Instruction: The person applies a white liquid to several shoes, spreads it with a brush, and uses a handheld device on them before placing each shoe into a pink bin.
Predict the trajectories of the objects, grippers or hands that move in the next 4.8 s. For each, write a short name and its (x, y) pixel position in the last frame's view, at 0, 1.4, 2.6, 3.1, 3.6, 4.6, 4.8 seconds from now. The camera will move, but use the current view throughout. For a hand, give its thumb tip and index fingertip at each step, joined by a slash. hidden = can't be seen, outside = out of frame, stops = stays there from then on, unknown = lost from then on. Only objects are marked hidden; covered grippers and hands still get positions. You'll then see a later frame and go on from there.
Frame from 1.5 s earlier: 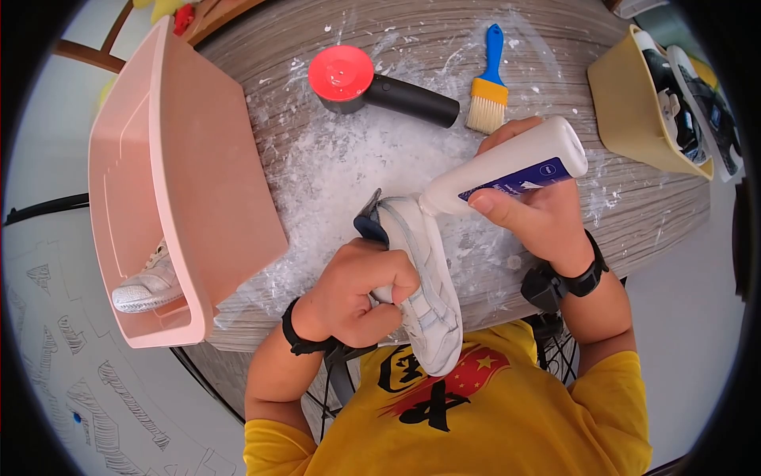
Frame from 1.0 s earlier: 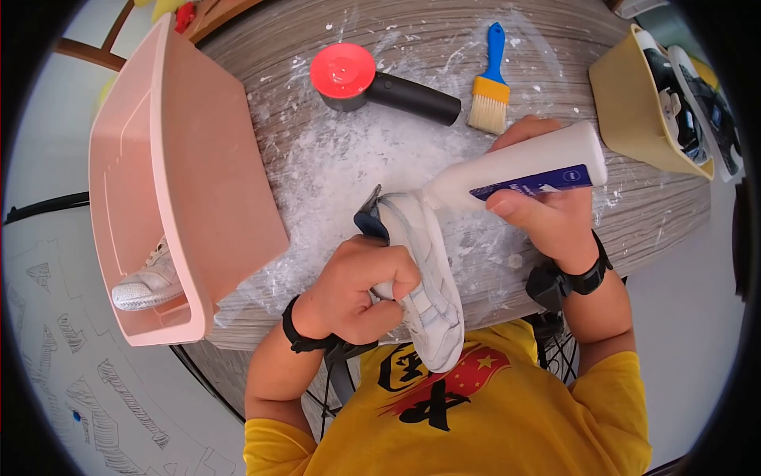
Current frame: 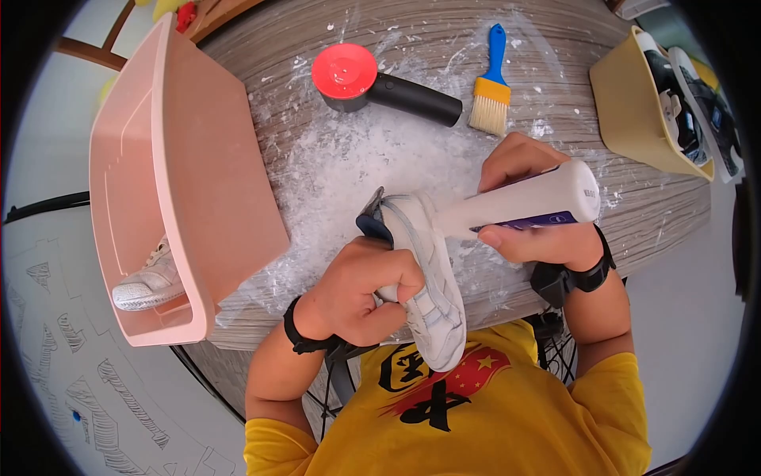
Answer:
white sneaker with dark heel tab: (427, 277) (425, 270) (426, 272) (426, 272) (414, 255) (396, 193) (393, 180)
white bottle with blue label: (521, 203) (519, 189) (523, 211) (526, 223) (529, 210) (584, 197) (591, 191)
left hand: (395, 297)/(397, 299) (394, 291)/(395, 293) (390, 291)/(392, 290) (390, 289)/(392, 289) (381, 279)/(382, 274) (362, 228)/(328, 207) (360, 228)/(317, 205)
right hand: (478, 236)/(488, 190) (479, 231)/(491, 191) (489, 263)/(492, 212) (494, 274)/(495, 229) (501, 261)/(495, 211) (595, 224)/(566, 158) (607, 218)/(580, 137)

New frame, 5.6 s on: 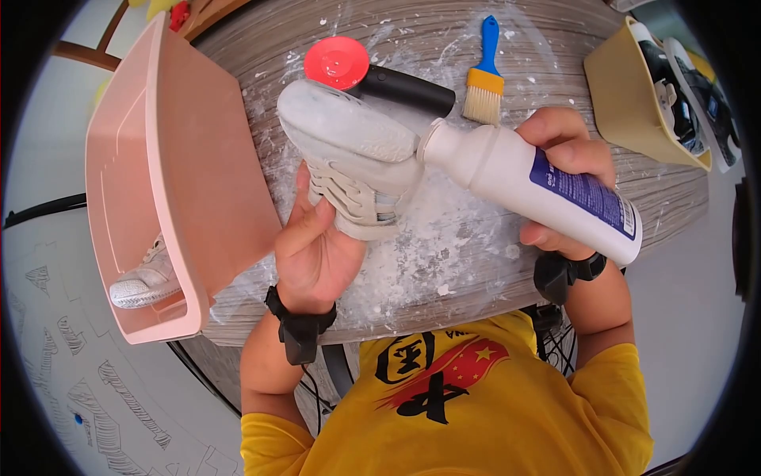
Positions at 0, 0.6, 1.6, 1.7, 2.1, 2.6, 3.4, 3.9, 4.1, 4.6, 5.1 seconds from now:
white sneaker with dark heel tab: (352, 155) (323, 190) (373, 310) (381, 309) (400, 298) (398, 281) (377, 227) (377, 198) (381, 180) (360, 138) (326, 142)
white bottle with blue label: (535, 188) (511, 230) (520, 134) (519, 135) (523, 143) (521, 184) (524, 198) (547, 179) (564, 161) (552, 151) (489, 194)
left hand: (323, 208)/(317, 140) (275, 192)/(329, 147) (327, 300)/(310, 277) (332, 304)/(308, 284) (345, 301)/(342, 286) (349, 277)/(348, 261) (341, 252)/(338, 242) (348, 228)/(327, 204) (353, 218)/(321, 176) (308, 190)/(293, 145) (290, 175)/(312, 132)
right hand: (511, 257)/(546, 156) (482, 272)/(496, 208) (538, 127)/(494, 101) (541, 124)/(492, 101) (540, 152)/(490, 130) (522, 234)/(485, 164) (532, 259)/(502, 174) (559, 222)/(528, 142) (591, 190)/(544, 115) (556, 185)/(551, 105) (467, 229)/(477, 167)

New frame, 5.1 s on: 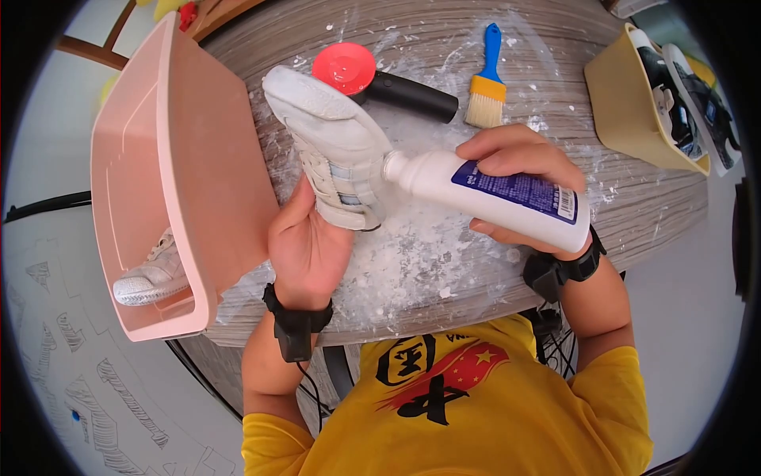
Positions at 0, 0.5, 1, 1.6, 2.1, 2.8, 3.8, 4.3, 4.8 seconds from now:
white sneaker with dark heel tab: (334, 145) (322, 169) (320, 266) (399, 292) (400, 258) (402, 213) (408, 220) (413, 225) (408, 250)
white bottle with blue label: (492, 198) (511, 205) (490, 150) (500, 185) (541, 254) (560, 89) (550, 102) stops
black handheld device with red top: (373, 84) (373, 84) (373, 84) (373, 84) (373, 84) (373, 84) (373, 84) (386, 95) (451, 103)
left hand: (298, 177)/(320, 135) (287, 187)/(322, 148) (287, 204)/(327, 202) (358, 273)/(361, 245) (359, 266)/(359, 247) (370, 240)/(360, 218) (377, 250)/(382, 238) (378, 256)/(382, 250) (369, 273)/(372, 270)
right hand: (470, 231)/(482, 171) (478, 238)/(482, 190) (481, 149)/(471, 151) (494, 207)/(472, 174) (536, 317)/(528, 238) (559, 83)/(559, 65) (441, 164)/(427, 123) (446, 151)/(455, 138) (513, 127)/(487, 108)

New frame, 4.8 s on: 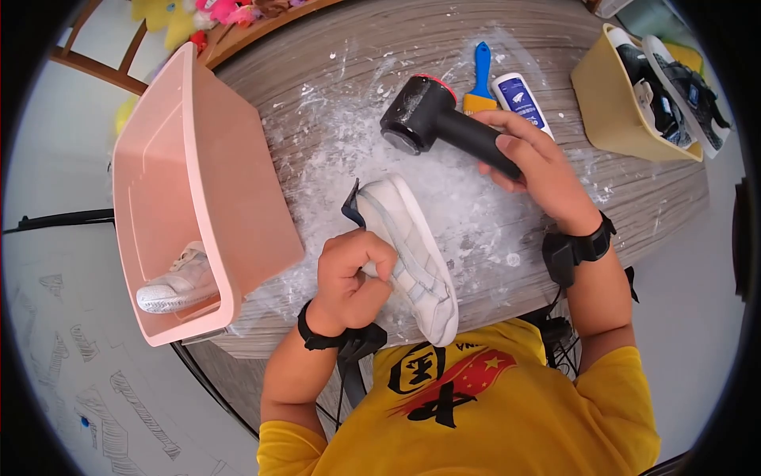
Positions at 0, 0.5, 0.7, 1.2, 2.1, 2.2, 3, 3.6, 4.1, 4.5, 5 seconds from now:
white sneaker with dark heel tab: (410, 256) (401, 264) (403, 264) (378, 232) (367, 166) (364, 161) (351, 164) (314, 181) (303, 231) (313, 273) (355, 263)
black handheld device with red top: (441, 123) (430, 154) (432, 160) (446, 182) (483, 109) (485, 105) (442, 181) (449, 215) (474, 231) (490, 241) (498, 261)
left hand: (376, 278)/(379, 274) (361, 280)/(369, 274) (362, 278)/(370, 272) (344, 243)/(347, 240) (345, 200)/(316, 182) (342, 199)/(311, 178) (328, 203)/(341, 162) (308, 212)/(320, 171) (344, 255)/(328, 208) (310, 246)/(311, 209) (360, 232)/(378, 210)
right hand: (499, 139)/(475, 124) (499, 187)/(468, 144) (486, 200)/(469, 154) (508, 208)/(488, 170) (525, 171)/(529, 112) (525, 171)/(531, 112) (486, 196)/(489, 143) (495, 191)/(479, 170) (493, 182)/(481, 176) (482, 188)/(481, 187) (473, 211)/(471, 216)

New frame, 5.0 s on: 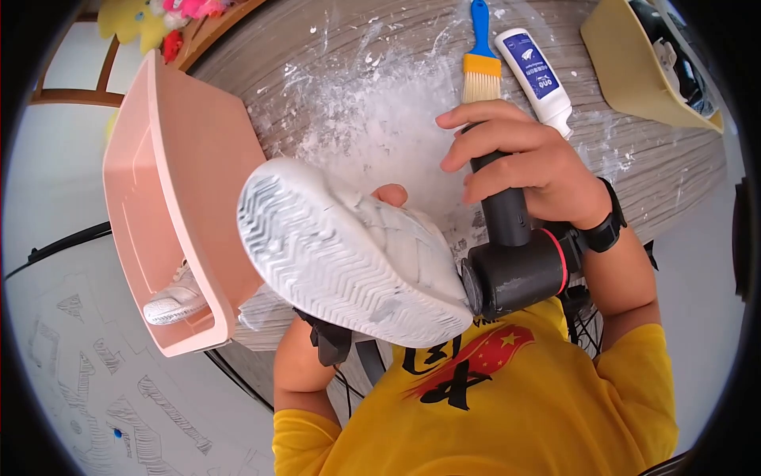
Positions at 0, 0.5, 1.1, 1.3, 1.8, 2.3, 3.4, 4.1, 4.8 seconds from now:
white sneaker with dark heel tab: (354, 256) (348, 232) (424, 312) (428, 294) (416, 284) (396, 272) (376, 211) (362, 185) (364, 179)
black handheld device with red top: (512, 255) (515, 252) (519, 260) (525, 260) (488, 204) (466, 179) (458, 122) (475, 167) (496, 124)
left hand: (355, 222)/(376, 194) (351, 212)/(374, 175) (384, 258)/(374, 236) (384, 266)/(372, 236) (374, 284)/(368, 269) (348, 248)/(341, 227) (320, 195)/(307, 177) (327, 193)/(311, 179) (331, 201)/(304, 167)
right hand: (482, 188)/(479, 197) (487, 190)/(485, 188) (493, 209)/(483, 203) (497, 221)/(480, 205) (498, 162)/(496, 140) (515, 144)/(502, 117) (569, 143)/(530, 98) (569, 164)/(531, 107) (581, 147)/(569, 90)

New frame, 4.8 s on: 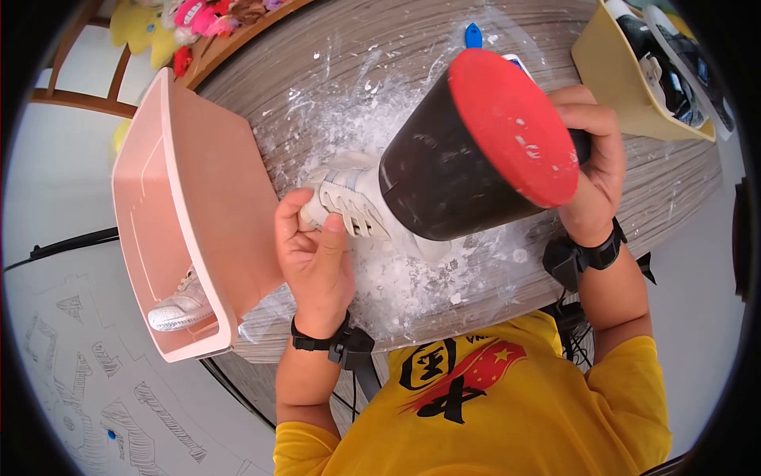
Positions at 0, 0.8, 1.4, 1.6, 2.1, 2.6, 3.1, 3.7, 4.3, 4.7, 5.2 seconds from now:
white sneaker with dark heel tab: (360, 202) (383, 165) (366, 154) (343, 171) (324, 303) (346, 319) (348, 326) (339, 364) (364, 345) (361, 379) (30, 223)
black handheld device with red top: (480, 151) (482, 76) (452, 231) (455, 241) (473, 243) (487, 259) (464, 282) (405, 206) (301, 311) stops
left hand: (329, 222)/(306, 190) (317, 230)/(328, 169) (306, 229)/(305, 178) (295, 238)/(289, 192) (348, 259)/(372, 226) (305, 274)/(309, 263) (345, 282)/(348, 272) (311, 313)/(317, 292) (324, 302)/(329, 283) (357, 296)/(370, 272) (396, 273)/(388, 241)
right hand: (562, 169)/(547, 116) (533, 152)/(528, 85) (499, 180)/(477, 171) (495, 181)/(475, 177) (485, 178)/(475, 171) (482, 185)/(476, 183) (474, 168)/(489, 161) (495, 164)/(480, 143) (482, 230)/(442, 189) (356, 453)/(287, 400) unknown

